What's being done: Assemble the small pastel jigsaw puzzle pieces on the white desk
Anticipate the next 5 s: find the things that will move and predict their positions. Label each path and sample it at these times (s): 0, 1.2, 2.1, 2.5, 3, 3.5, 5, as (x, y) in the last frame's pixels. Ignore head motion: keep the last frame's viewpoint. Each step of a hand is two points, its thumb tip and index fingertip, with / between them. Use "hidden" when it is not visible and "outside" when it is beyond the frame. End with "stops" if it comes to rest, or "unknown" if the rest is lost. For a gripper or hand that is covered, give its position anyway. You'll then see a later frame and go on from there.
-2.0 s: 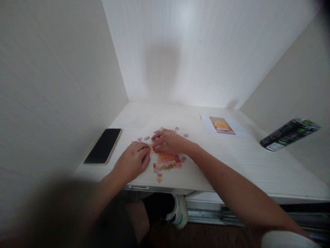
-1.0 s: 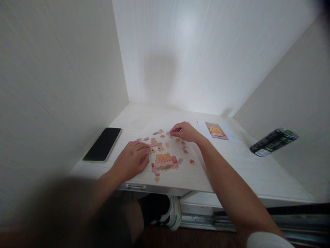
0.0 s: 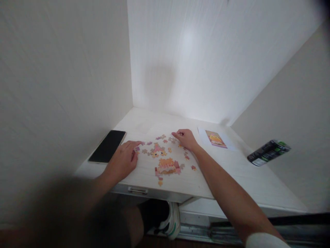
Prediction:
left hand: (137, 153)/(142, 145) (137, 151)/(141, 145) (150, 168)/(155, 163) (155, 177)/(160, 169) (157, 189)/(164, 178) (155, 177)/(161, 170) (151, 164)/(152, 156)
right hand: (173, 134)/(175, 138) (168, 148)/(165, 144) (161, 153)/(158, 150) (161, 152)/(159, 151) (162, 150)/(161, 150) (164, 150)/(164, 149) (153, 158)/(154, 155)

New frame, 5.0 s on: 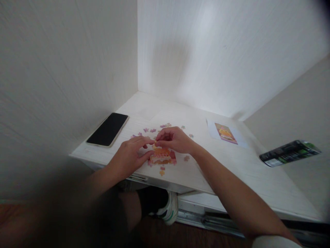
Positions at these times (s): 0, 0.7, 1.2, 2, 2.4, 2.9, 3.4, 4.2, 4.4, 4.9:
left hand: (153, 152)/(155, 144) (151, 146)/(150, 141) (153, 146)/(150, 142) (150, 146)/(150, 143) (151, 148)/(151, 144) (155, 145)/(156, 142) (158, 145)/(159, 143) (159, 145)/(159, 145) (159, 144)/(160, 145) (154, 136)/(158, 137)
right hand: (156, 146)/(157, 143) (161, 143)/(157, 141) (159, 142)/(156, 141) (166, 138)/(159, 137) (168, 142)/(161, 137) (165, 141)/(160, 137) (165, 141)/(160, 139) stops

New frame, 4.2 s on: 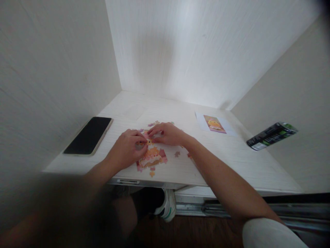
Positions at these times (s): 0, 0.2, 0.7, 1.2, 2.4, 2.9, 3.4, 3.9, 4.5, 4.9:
left hand: (147, 146)/(147, 146) (146, 145)/(148, 146) (139, 138)/(145, 137) (147, 145)/(147, 139) (147, 141)/(146, 129) (147, 134)/(143, 124) (144, 139)/(147, 134) (147, 137)/(146, 133) (141, 135)/(142, 131) (141, 141)/(147, 134)

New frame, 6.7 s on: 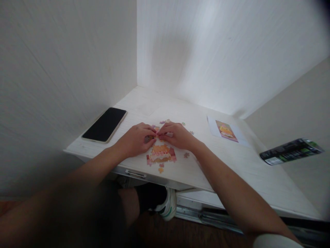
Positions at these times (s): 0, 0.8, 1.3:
left hand: (155, 139)/(158, 138) (156, 140)/(159, 139) (152, 133)/(156, 131)

